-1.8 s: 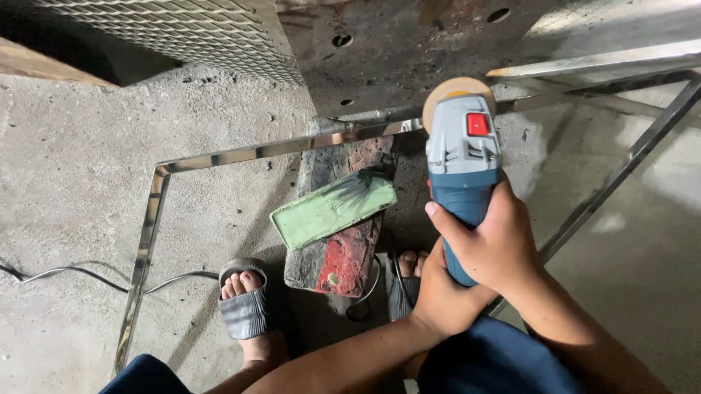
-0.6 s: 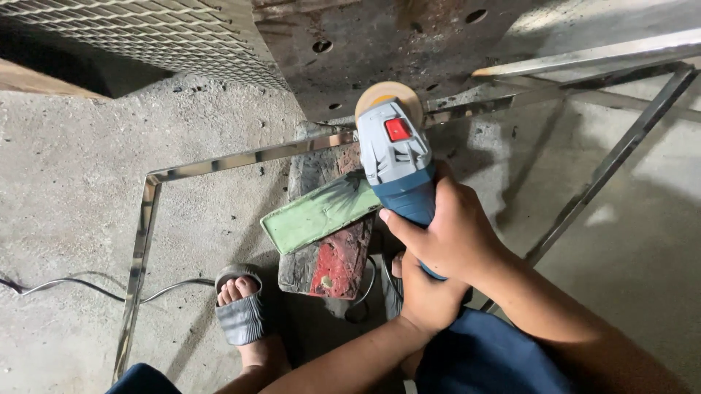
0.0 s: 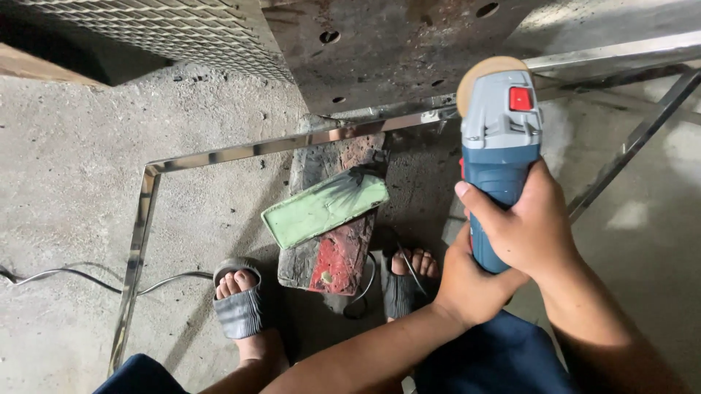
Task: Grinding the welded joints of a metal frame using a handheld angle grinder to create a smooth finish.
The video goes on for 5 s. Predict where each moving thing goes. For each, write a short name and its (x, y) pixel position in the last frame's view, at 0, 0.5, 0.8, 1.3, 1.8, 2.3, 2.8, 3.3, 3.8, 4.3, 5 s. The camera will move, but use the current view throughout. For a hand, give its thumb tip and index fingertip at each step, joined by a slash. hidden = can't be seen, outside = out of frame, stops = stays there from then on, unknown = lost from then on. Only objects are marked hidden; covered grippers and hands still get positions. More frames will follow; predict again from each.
blue and grey angle grinder: (501, 155) (475, 160) (517, 155) (520, 155) (495, 163) (479, 164) (472, 163) (507, 157) (469, 164) (513, 155) (520, 158)
left hand: (527, 264)/(504, 226) (520, 262)/(489, 214) (536, 265)/(511, 228) (534, 265)/(510, 231) (522, 265)/(501, 233) (515, 264)/(491, 229) (510, 262)/(488, 229) (526, 266)/(505, 235) (512, 260)/(488, 223) (528, 264)/(504, 231) (533, 267)/(508, 237)
right hand: (465, 187)/(496, 169) (448, 192)/(473, 164) (479, 185)/(498, 171) (482, 184)/(499, 165) (463, 197)/(490, 170) (451, 199)/(483, 174) (442, 197)/(472, 167) (470, 188)/(495, 163) (443, 199)/(467, 166) (475, 184)/(495, 164) (481, 187)/(501, 168)

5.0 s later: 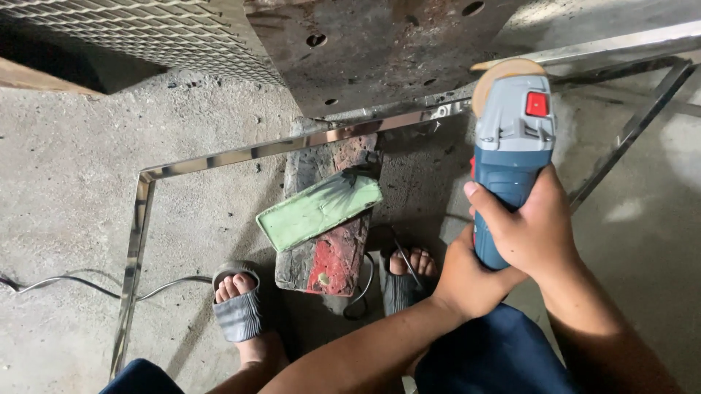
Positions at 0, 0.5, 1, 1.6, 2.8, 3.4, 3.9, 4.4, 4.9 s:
blue and grey angle grinder: (513, 156) (520, 153) (490, 161) (495, 162) (539, 155) (526, 158) (515, 162) (506, 165) (499, 162)
left hand: (528, 265)/(504, 235) (530, 265)/(507, 238) (522, 262)/(498, 235) (523, 263)/(501, 238) (546, 268)/(521, 242) (538, 267)/(511, 235) (533, 266)/(511, 238) (525, 269)/(504, 241) (521, 269)/(498, 244)
right hand: (474, 186)/(494, 167) (481, 181)/(499, 160) (460, 196)/(487, 167) (464, 196)/(488, 168) (498, 183)/(524, 174) (486, 185)/(502, 168) (479, 192)/(499, 168) (470, 196)/(498, 168) (465, 194)/(495, 167)

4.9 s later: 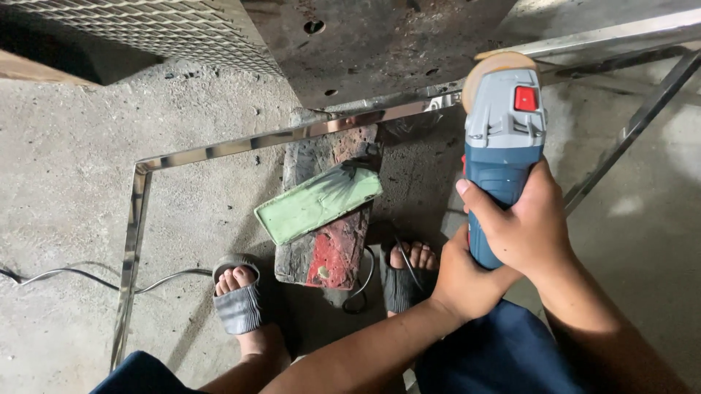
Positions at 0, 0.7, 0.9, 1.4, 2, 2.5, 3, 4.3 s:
blue and grey angle grinder: (503, 152) (462, 158) (426, 166) (482, 150) (461, 157) (470, 155) (428, 166) (556, 127)
left hand: (524, 261)/(500, 236) (502, 257)/(482, 223) (481, 253)/(463, 224) (509, 259)/(487, 234) (503, 254)/(480, 222) (508, 257)/(487, 225) (489, 253)/(469, 224) (570, 246)/(536, 221)
right hand: (468, 184)/(499, 157) (433, 194)/(470, 161) (405, 203)/(444, 169) (447, 184)/(484, 154) (433, 192)/(466, 157) (440, 190)/(474, 162) (410, 205)/(441, 165) (510, 151)/(532, 142)

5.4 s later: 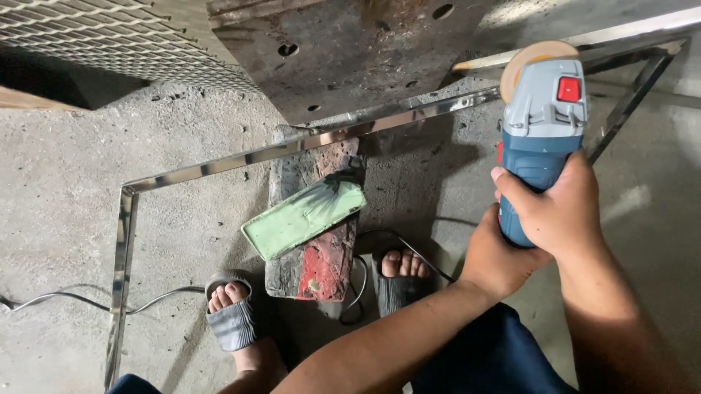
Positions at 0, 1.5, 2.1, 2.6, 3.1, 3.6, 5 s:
blue and grey angle grinder: (541, 140) (547, 136) (546, 141) (539, 135) (543, 128) (538, 136) (498, 145)
left hand: (549, 248)/(520, 214) (557, 245)/(528, 216) (560, 245)/(529, 217) (562, 243)/(529, 211) (556, 245)/(528, 215) (550, 248)/(521, 217) (533, 250)/(505, 215)
right hand: (500, 170)/(515, 157) (506, 171)/(523, 174) (505, 174)/(521, 160) (501, 173)/(520, 164) (500, 164)/(521, 144) (497, 172)/(525, 162) (466, 182)/(488, 153)

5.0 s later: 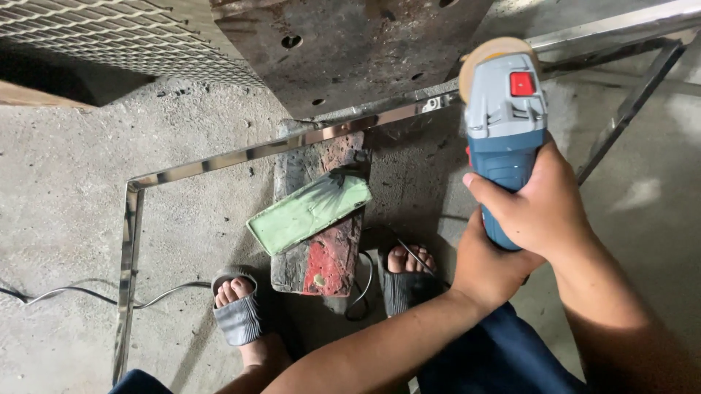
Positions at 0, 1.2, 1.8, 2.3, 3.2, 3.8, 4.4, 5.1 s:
blue and grey angle grinder: (507, 139) (551, 131) (569, 124) (555, 133) (546, 137) (548, 130) (499, 138) (579, 117)
left hand: (542, 247)/(513, 210) (568, 237)/(537, 208) (575, 238)/(540, 211) (564, 239)/(533, 210) (562, 243)/(531, 218) (564, 246)/(529, 215) (547, 243)/(512, 208) (582, 242)/(540, 213)
right hand: (473, 177)/(496, 147) (510, 167)/(532, 157) (521, 158)/(545, 152) (511, 164)/(539, 152) (505, 170)/(525, 151) (506, 166)/(524, 146) (469, 176)/(495, 141) (528, 150)/(543, 137)

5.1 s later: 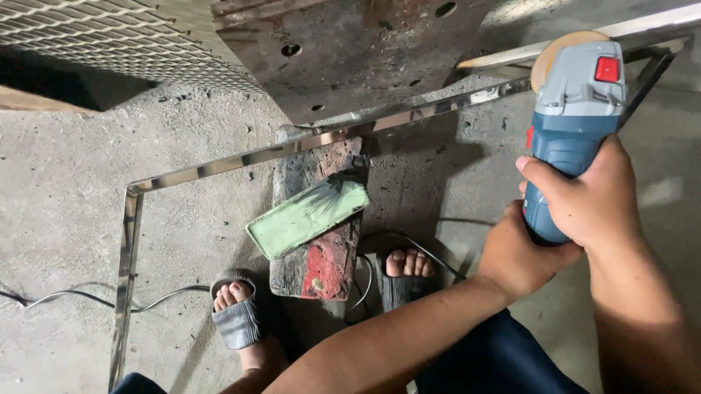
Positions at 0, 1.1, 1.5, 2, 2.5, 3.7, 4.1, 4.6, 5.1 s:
blue and grey angle grinder: (574, 127) (564, 137) (561, 141) (550, 143) (534, 146) (579, 154) (612, 180) (647, 201) (601, 207)
left hand: (578, 250)/(537, 220) (577, 246)/(535, 219) (574, 251)/(535, 220) (566, 247)/(527, 220) (557, 246)/(523, 221) (584, 269)/(540, 239) (321, 303)/(327, 274) (147, 267)/(145, 256) (140, 273)/(143, 265)
right hand: (524, 159)/(538, 146) (521, 172)/(525, 154) (519, 176)/(537, 160) (511, 178)/(535, 163) (499, 182)/(529, 163) (536, 185)/(552, 165) (550, 199)/(570, 191) (593, 218)/(607, 195) (556, 220)/(566, 205)

